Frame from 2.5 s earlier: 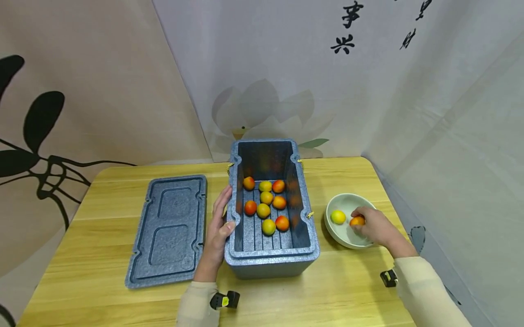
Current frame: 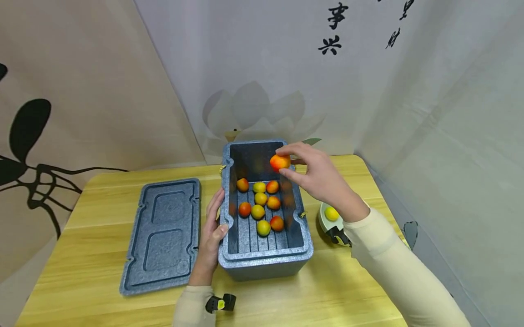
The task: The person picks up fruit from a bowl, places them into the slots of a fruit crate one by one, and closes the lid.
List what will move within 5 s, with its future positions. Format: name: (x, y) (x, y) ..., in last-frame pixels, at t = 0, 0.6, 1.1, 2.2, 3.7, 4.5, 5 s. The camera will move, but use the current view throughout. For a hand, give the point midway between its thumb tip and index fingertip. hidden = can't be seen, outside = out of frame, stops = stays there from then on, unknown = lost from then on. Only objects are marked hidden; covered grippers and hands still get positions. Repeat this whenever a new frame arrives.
red-orange fruit: (280, 163) (265, 166) (260, 170) (273, 175) stops
right hand: (273, 164) (258, 168) (254, 171) (251, 175) (312, 176) (333, 191) (331, 200)

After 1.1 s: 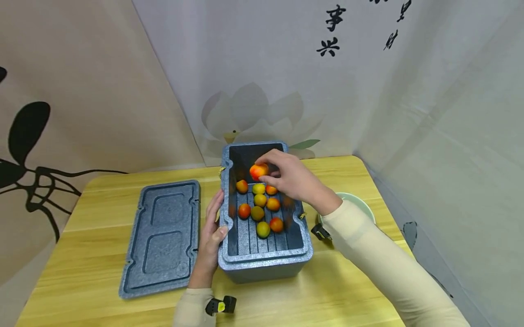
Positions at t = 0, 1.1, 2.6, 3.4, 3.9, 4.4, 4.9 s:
red-orange fruit: (259, 172) (272, 176) stops
right hand: (253, 173) (250, 176) (311, 177) (332, 192) (330, 201) (323, 209) (323, 212)

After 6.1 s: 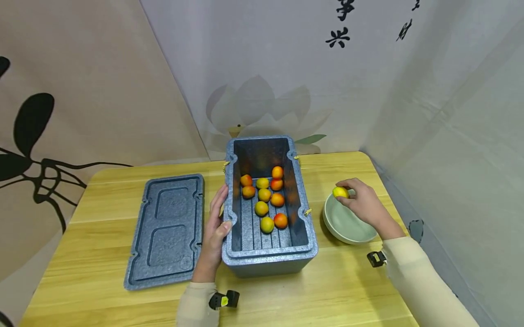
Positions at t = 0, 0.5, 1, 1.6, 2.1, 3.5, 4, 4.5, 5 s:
yellow fruit: (341, 193) (339, 179) (335, 171) (328, 164) (309, 161) (262, 168) (257, 180) (255, 219) (255, 219)
right hand: (332, 193) (331, 179) (327, 172) (319, 164) (300, 161) (253, 171) (248, 181) (250, 180) (262, 177)

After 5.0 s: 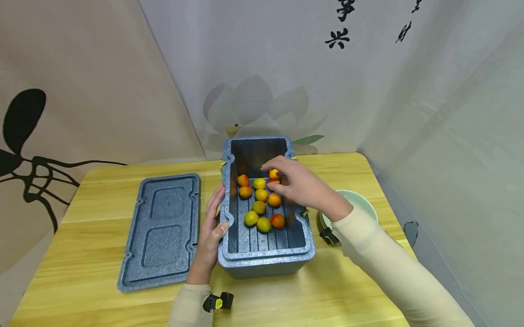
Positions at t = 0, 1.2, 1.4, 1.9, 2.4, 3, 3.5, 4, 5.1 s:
blue-gray foam crate lid: (162, 229) (162, 229) (162, 229) (162, 229) (164, 230) (160, 241) (134, 245) (139, 234) (262, 177)
left hand: (221, 205) (141, 249) (116, 250) (106, 241) (120, 240) (120, 254) unknown
right hand: (260, 178) (267, 310) (225, 311) (182, 271) (191, 246) (188, 250) (166, 257) (190, 259) (303, 182)

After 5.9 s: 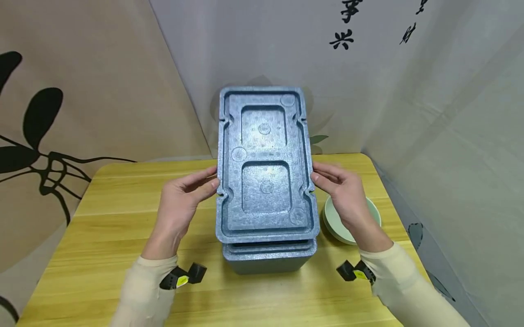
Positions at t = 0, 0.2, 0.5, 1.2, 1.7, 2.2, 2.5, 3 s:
blue-gray foam crate lid: (265, 159) (265, 145) (271, 136) (277, 176) (267, 178) (267, 178) (267, 177) hidden
left hand: (213, 174) (208, 166) (209, 161) (207, 172) (219, 182) stops
right hand: (308, 169) (313, 160) (325, 151) (324, 159) (307, 175) stops

